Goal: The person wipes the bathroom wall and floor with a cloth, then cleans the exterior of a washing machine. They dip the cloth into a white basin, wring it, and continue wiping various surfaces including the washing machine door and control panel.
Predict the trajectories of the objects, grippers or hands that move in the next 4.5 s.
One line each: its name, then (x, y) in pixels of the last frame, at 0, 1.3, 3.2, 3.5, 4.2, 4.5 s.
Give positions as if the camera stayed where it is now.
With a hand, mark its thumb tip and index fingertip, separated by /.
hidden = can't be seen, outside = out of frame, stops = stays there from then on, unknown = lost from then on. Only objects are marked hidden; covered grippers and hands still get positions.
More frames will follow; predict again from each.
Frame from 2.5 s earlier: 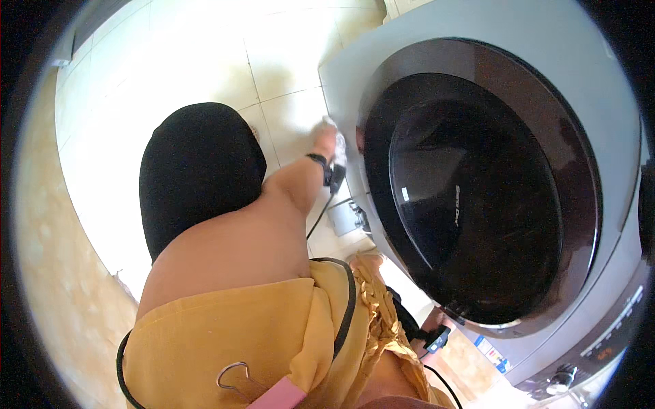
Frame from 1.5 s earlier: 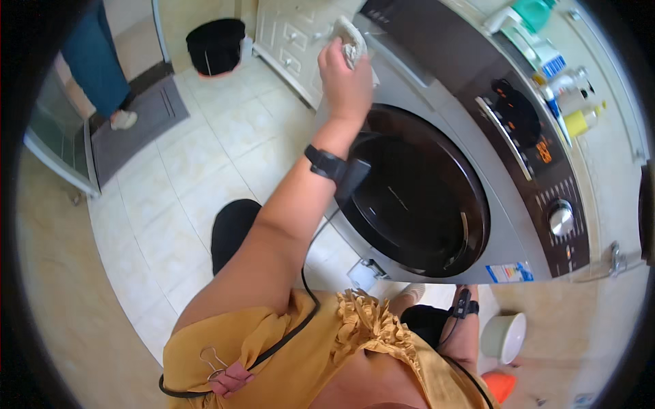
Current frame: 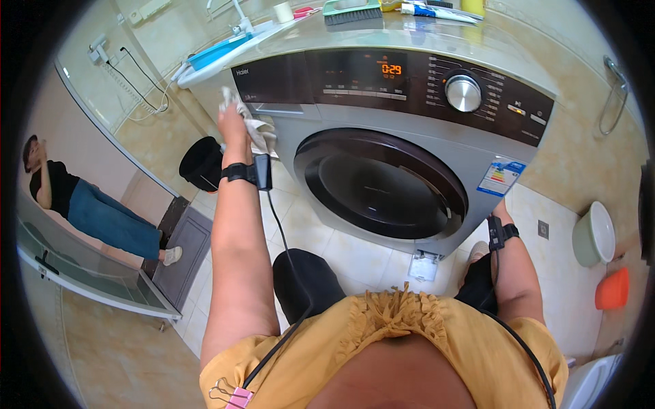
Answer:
white cleaning cloth: (251, 123) (301, 89) (437, 146) (439, 82) (473, 81) (469, 144)
left hand: (232, 106)/(233, 102) (301, 115)/(298, 86) (423, 155)/(431, 127) (432, 81)/(432, 59) (491, 134)/(493, 125) (474, 183)/(484, 171)

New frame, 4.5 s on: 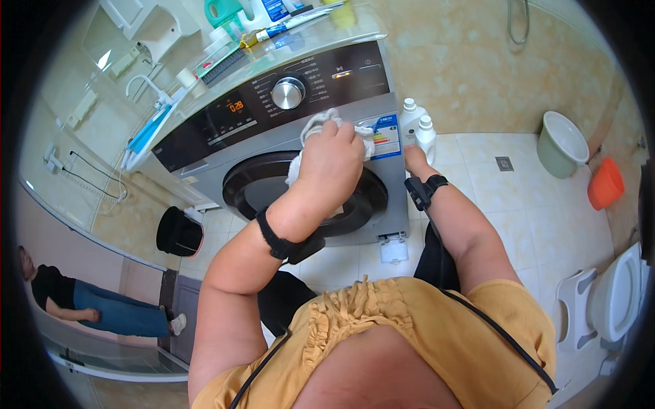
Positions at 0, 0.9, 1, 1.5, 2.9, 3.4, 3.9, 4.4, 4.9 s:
white cleaning cloth: (327, 127) (376, 90) (341, 65) (465, 149) (226, 177) (267, 226) (319, 237) (344, 233) (383, 213)
left hand: (351, 157)/(354, 141) (366, 116)/(373, 87) (336, 79)/(333, 60) (444, 161)/(449, 145) (233, 183)/(222, 176) (248, 221)/(252, 220) (296, 238)/(307, 231) (334, 234)/(345, 223) (363, 203)/(381, 195)
right hand: (402, 157)/(401, 157) (402, 154)/(401, 154) (404, 156)/(402, 155) (403, 152)/(402, 152) (421, 151)/(424, 146) (428, 145)/(427, 140) (423, 144)/(422, 139) (417, 145)/(415, 146) (406, 156)/(403, 157)

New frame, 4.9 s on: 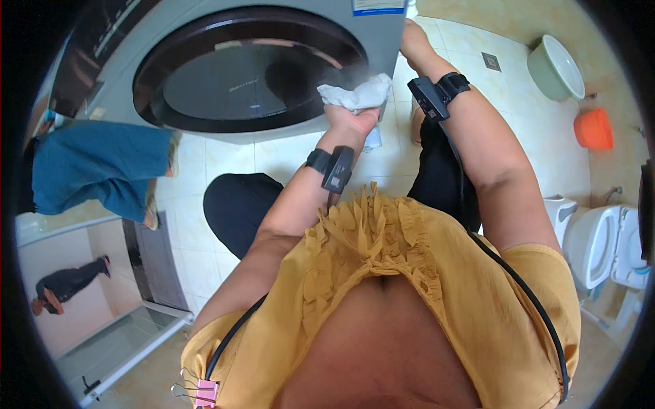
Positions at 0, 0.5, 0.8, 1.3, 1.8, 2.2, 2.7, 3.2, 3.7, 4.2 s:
white cleaning cloth: (355, 94) (299, 42) (124, 113) (261, 11) (207, 30) (147, 119) (204, 143) (250, 143) (177, 104) (194, 91)
left hand: (329, 83)/(353, 72) (275, 36)/(304, 15) (129, 68)/(128, 53) (274, 39)/(286, 13) (221, 50)/(207, 25) (138, 111)/(132, 111) (181, 135)/(189, 126) (243, 131)/(254, 125) (183, 115)/(182, 92) (264, 154)/(263, 147)
right hand: (387, 28)/(383, 29) (374, 28)/(374, 33) (371, 30)/(367, 27) (375, 36)/(372, 31) outside (297, 32)/(272, 13) (269, 60)/(258, 24) (266, 54)/(252, 29) (268, 55)/(244, 25) (269, 52)/(250, 27)

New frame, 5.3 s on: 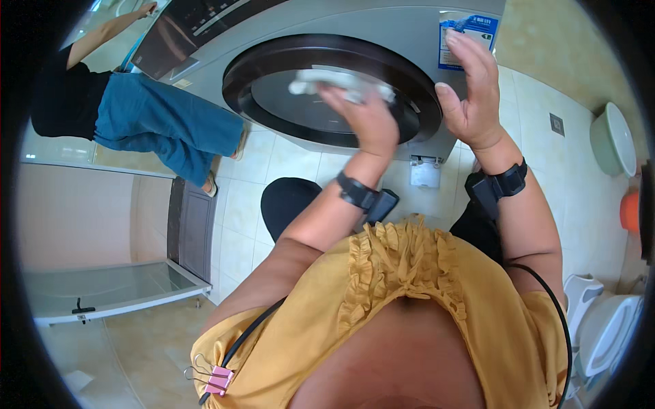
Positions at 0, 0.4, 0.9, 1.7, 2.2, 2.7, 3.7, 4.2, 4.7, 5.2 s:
white cleaning cloth: (341, 85) (367, 133) (298, 113) (329, 132) (265, 95) (396, 125) (335, 142) (410, 139) (288, 106) (272, 144)
left hand: (357, 85)/(342, 77) (371, 152)/(387, 138) (309, 111)/(280, 107) (339, 141)/(340, 121) (293, 88)/(263, 91) (403, 138)/(416, 125) (345, 149)/(327, 133) (388, 128)/(400, 121) (246, 102)/(265, 84) (244, 136)/(253, 120)
right hand: (435, 80)/(444, 39) (438, 84)/(454, 38) (432, 77)/(447, 36) (432, 81)/(446, 43) (431, 83)/(445, 47) (436, 81)/(448, 45) (469, 83)/(488, 47) (501, 72)/(517, 55) (502, 65)/(517, 47) (506, 69)/(516, 51)

